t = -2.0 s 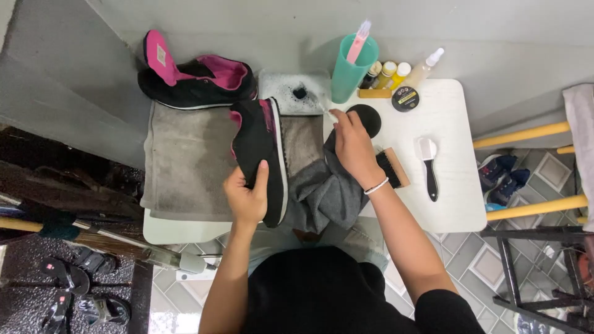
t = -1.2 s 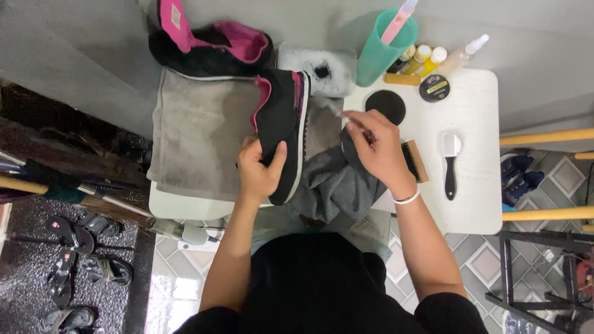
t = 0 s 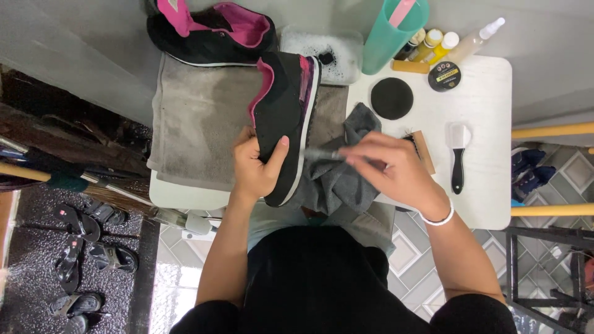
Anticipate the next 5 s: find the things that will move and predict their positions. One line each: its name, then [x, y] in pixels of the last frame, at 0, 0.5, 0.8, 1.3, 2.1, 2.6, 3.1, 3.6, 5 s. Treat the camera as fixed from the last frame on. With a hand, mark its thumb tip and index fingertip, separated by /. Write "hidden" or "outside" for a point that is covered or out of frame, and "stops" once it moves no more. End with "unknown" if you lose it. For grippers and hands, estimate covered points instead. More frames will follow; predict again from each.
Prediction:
black and pink sneaker: [283, 125] [284, 126] [284, 124] [283, 122] [276, 104] [272, 99] [268, 99] [271, 98] [282, 107]
clear gray toothbrush: [342, 155] [339, 171] [343, 160] [343, 171] [349, 169] [340, 186] [346, 181] [345, 183] [347, 176]
left hand: [283, 135]/[274, 164] [284, 137]/[280, 164] [286, 137]/[282, 165] [286, 132]/[286, 162] [274, 116]/[276, 152] [274, 111]/[277, 144] [270, 111]/[275, 145] [269, 110]/[273, 144] [280, 118]/[279, 155]
right hand: [349, 155]/[338, 156] [349, 171]/[340, 176] [352, 162]/[345, 165] [351, 171]/[347, 179] [362, 174]/[357, 180] [353, 186]/[349, 195] [358, 183]/[356, 192] [356, 189]/[354, 195] [357, 182]/[354, 189]

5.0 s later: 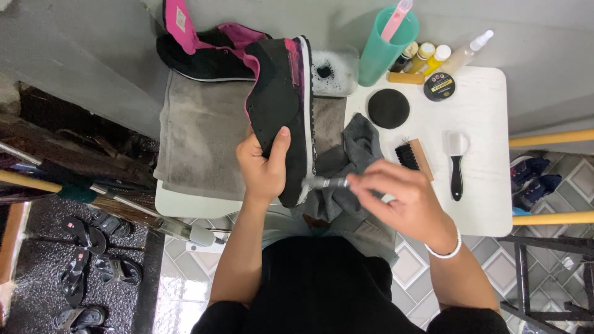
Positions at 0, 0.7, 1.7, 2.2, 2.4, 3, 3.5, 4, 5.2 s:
black and pink sneaker: [281, 117] [282, 120] [288, 129] [293, 131] [294, 132] [294, 133] [290, 129] [283, 120] [283, 117]
clear gray toothbrush: [344, 182] [342, 185] [349, 169] [356, 152] [354, 154] [354, 159] [350, 172] [344, 190] [339, 203]
left hand: [280, 127]/[278, 162] [281, 130]/[283, 160] [287, 139]/[282, 176] [291, 140]/[287, 175] [292, 141]/[286, 176] [292, 143]/[283, 178] [287, 138]/[287, 170] [279, 130]/[279, 163] [279, 126]/[279, 157]
right hand: [354, 188]/[351, 194] [351, 186]/[350, 196] [359, 167]/[362, 178] [365, 158]/[365, 166] [362, 157]/[362, 167] [363, 163]/[363, 171] [357, 177]/[358, 185] [353, 195]/[354, 203] [349, 202]/[352, 213]

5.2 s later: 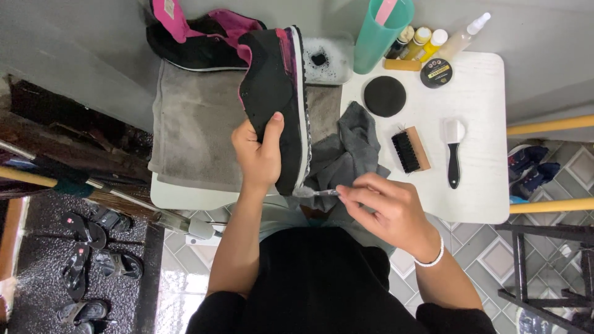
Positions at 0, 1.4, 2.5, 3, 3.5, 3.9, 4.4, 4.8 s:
black and pink sneaker: [276, 106] [279, 110] [284, 115] [283, 117] [282, 120] stops
clear gray toothbrush: [334, 192] [342, 183] [342, 183] [335, 190] [342, 173] [342, 171] [340, 177] [340, 177]
left hand: [272, 114]/[273, 146] [276, 117]/[274, 148] [281, 122]/[277, 154] [280, 124]/[276, 155] [281, 127]/[277, 157] stops
right hand: [344, 191]/[347, 202] [352, 187]/[352, 195] [351, 186]/[352, 194] [340, 186]/[345, 198] [348, 173]/[349, 182] [347, 172]/[348, 181] [344, 177]/[347, 187] [345, 175]/[350, 187]

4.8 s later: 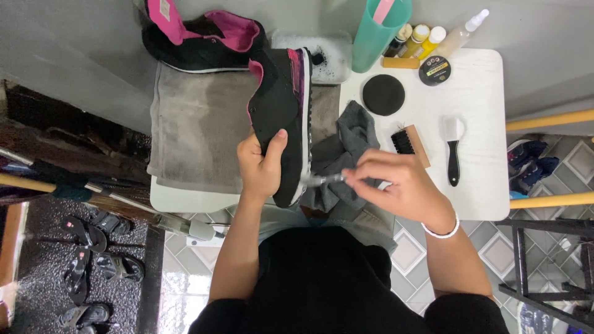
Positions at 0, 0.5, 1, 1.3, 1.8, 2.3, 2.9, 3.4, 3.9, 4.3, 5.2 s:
black and pink sneaker: [279, 122] [282, 124] [285, 126] [285, 126] [290, 129] [291, 130] [291, 128] [283, 120] [273, 111] stops
clear gray toothbrush: [341, 177] [346, 161] [345, 164] [348, 155] [348, 157] [349, 152] [347, 163] [345, 161] [340, 175] [335, 184] [336, 185]
left hand: [278, 130]/[276, 161] [279, 131]/[278, 162] [283, 133]/[276, 166] [284, 132]/[277, 165] [288, 133]/[274, 168] [288, 133]/[276, 167] [288, 133]/[274, 168] [283, 126]/[274, 159] [270, 118]/[269, 149] stops
right hand: [346, 176]/[351, 187] [357, 160]/[361, 171] [354, 161]/[356, 173] [358, 155]/[360, 165] [356, 158]/[360, 167] [358, 154]/[360, 162] [356, 161]/[361, 173] [352, 162]/[355, 173] [349, 176]/[353, 189] [346, 184]/[351, 197] [347, 189]/[350, 200]

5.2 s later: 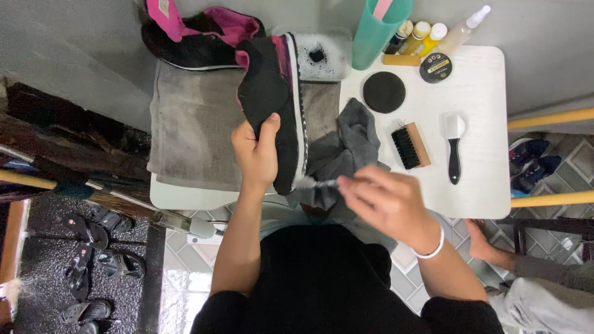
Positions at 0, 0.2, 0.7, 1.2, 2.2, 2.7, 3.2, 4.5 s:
black and pink sneaker: [272, 109] [274, 110] [276, 112] [281, 117] [287, 120] [279, 118] [282, 117] [272, 107]
clear gray toothbrush: [335, 183] [341, 173] [334, 179] [335, 181] [346, 152] [344, 165] [347, 152] [335, 185]
left hand: [269, 115]/[268, 143] [272, 116]/[271, 144] [273, 120]/[273, 145] [279, 123]/[275, 152] [286, 123]/[279, 155] [278, 124]/[275, 153] [281, 123]/[277, 154] [269, 113]/[266, 145]
right hand: [347, 187]/[350, 198] [351, 176]/[357, 187] [346, 180]/[354, 192] [345, 176]/[353, 191] [352, 156]/[358, 165] [351, 166]/[357, 178] [355, 157]/[360, 166] [347, 187]/[352, 199]

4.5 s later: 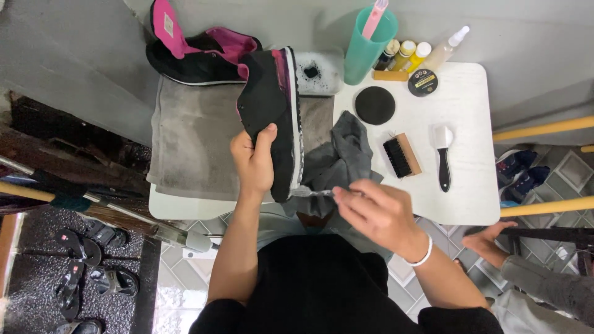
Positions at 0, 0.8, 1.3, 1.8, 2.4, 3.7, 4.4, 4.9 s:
black and pink sneaker: [270, 120] [271, 123] [272, 124] [272, 127] [274, 126] [277, 134] [279, 135] [282, 138]
clear gray toothbrush: [330, 193] [337, 186] [333, 193] [330, 197] [339, 184] [326, 191] [327, 186] [338, 170]
left hand: [267, 125]/[264, 155] [266, 129]/[268, 152] [266, 129]/[267, 153] [266, 133]/[269, 156] [266, 132]/[269, 155] [270, 141]/[270, 160] [272, 138]/[272, 152] [277, 144]/[277, 162]
right hand: [342, 194]/[347, 206] [345, 188]/[353, 198] [343, 196]/[347, 207] [338, 198]/[347, 210] [347, 187]/[356, 195] [333, 187]/[341, 201] [332, 188]/[336, 199] [340, 170]/[342, 182]

